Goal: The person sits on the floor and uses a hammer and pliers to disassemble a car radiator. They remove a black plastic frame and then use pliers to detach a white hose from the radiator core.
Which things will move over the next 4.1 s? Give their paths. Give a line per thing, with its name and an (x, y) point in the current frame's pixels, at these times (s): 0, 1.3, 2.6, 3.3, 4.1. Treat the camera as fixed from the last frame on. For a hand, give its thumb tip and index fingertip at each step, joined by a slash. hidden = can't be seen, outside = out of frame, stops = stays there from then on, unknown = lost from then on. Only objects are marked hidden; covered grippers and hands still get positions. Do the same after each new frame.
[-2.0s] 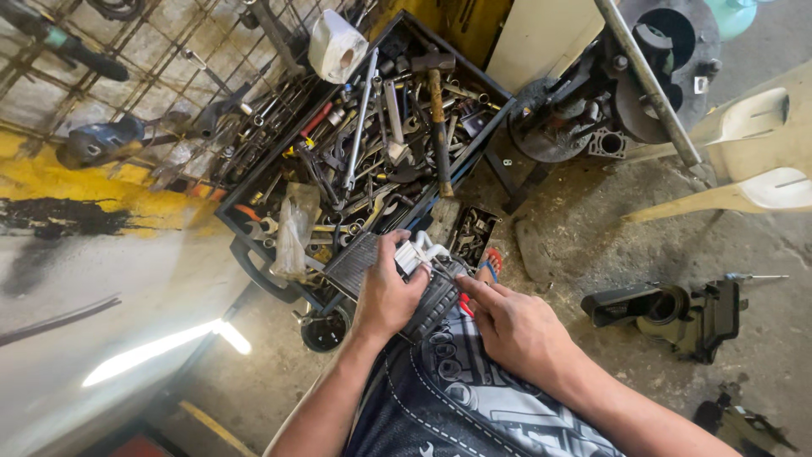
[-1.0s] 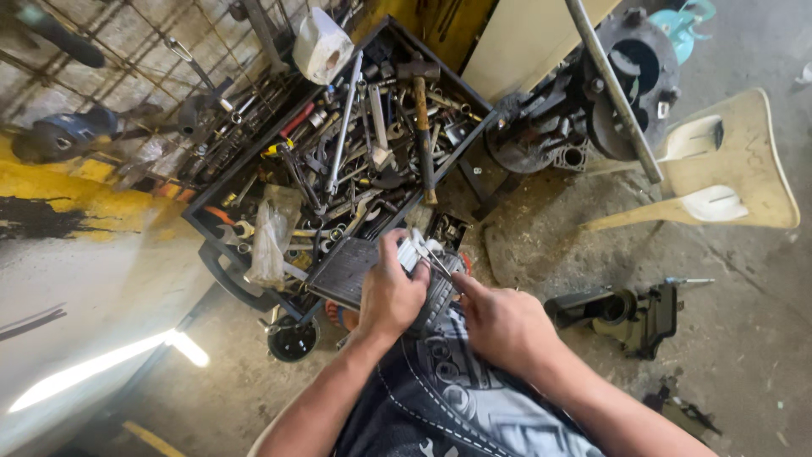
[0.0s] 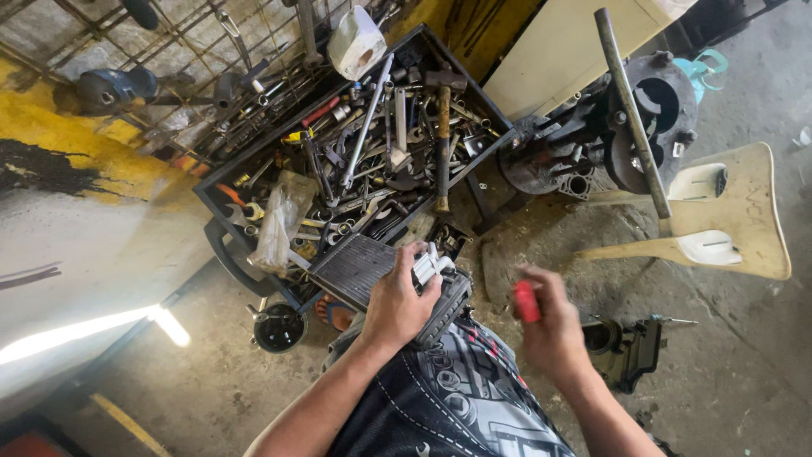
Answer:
small radiator core with white pipes: (376, 277) (401, 263) (404, 262) (401, 268) (399, 274)
red-handled scissors: (525, 303) (446, 292) (455, 290) (476, 284) (462, 298)
left hand: (440, 276)/(424, 244) (457, 275)/(437, 244) (452, 283)/(441, 248) (449, 291)/(439, 258) (451, 297)/(438, 262)
right hand: (520, 299)/(522, 270) (471, 331)/(468, 284) (461, 329)/(464, 282) (476, 327)/(461, 297) (476, 338)/(465, 302)

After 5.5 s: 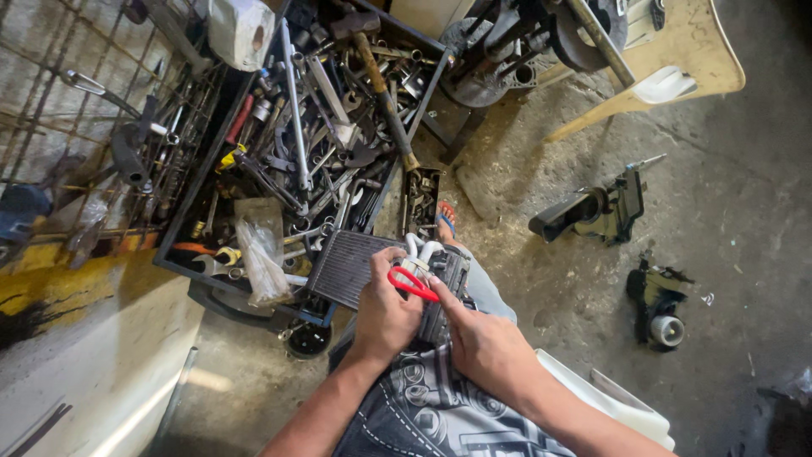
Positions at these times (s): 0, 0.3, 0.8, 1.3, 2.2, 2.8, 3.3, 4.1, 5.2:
small radiator core with white pipes: (367, 272) (362, 272) (362, 270) (364, 273) (370, 264) (367, 253) (368, 261) (370, 258) (386, 239)
red-handled scissors: (420, 287) (432, 262) (424, 267) (431, 272) (435, 285) (422, 274) (436, 252) (432, 289) (436, 289)
left hand: (422, 278)/(398, 251) (425, 277)/(401, 247) (423, 278)/(398, 245) (426, 278)/(401, 246) (425, 279)/(401, 247) (419, 273)/(398, 242) (425, 274)/(400, 245) (417, 283)/(397, 246) (406, 289)/(381, 262)
right hand: (451, 323)/(435, 270) (460, 298)/(439, 274) (460, 302)/(436, 269) (470, 305)/(448, 275) (470, 313)/(447, 269) (460, 311)/(443, 262) (462, 289)/(436, 274) (468, 311)/(442, 276) (473, 290)/(434, 269)

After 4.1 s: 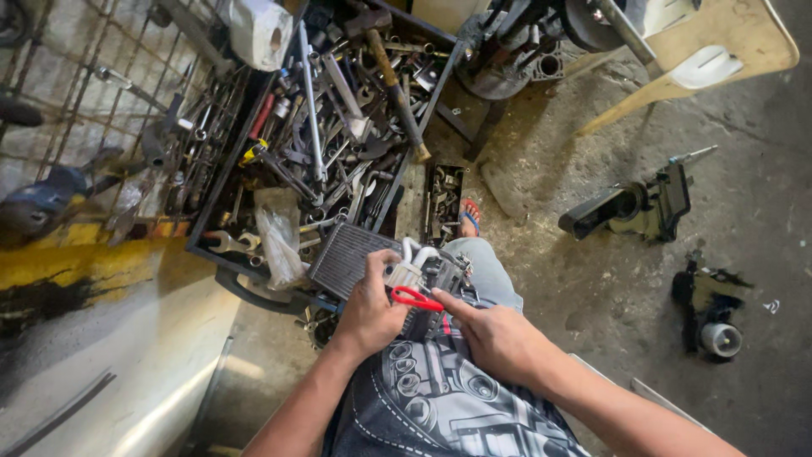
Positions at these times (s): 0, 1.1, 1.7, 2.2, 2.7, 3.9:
small radiator core with white pipes: (365, 264) (383, 246) (371, 245) (366, 246) (360, 243) (357, 253)
red-handled scissors: (424, 300) (426, 300) (417, 302) (414, 302) (399, 303) (400, 286)
left hand: (410, 292)/(392, 254) (399, 297)/(376, 269) (389, 300)/(366, 272) (386, 299)/(362, 273) stops
right hand: (459, 325)/(436, 287) (464, 305)/(427, 280) (451, 311)/(422, 282) (448, 311)/(417, 282) (439, 327)/(411, 279) (439, 294)/(409, 281)

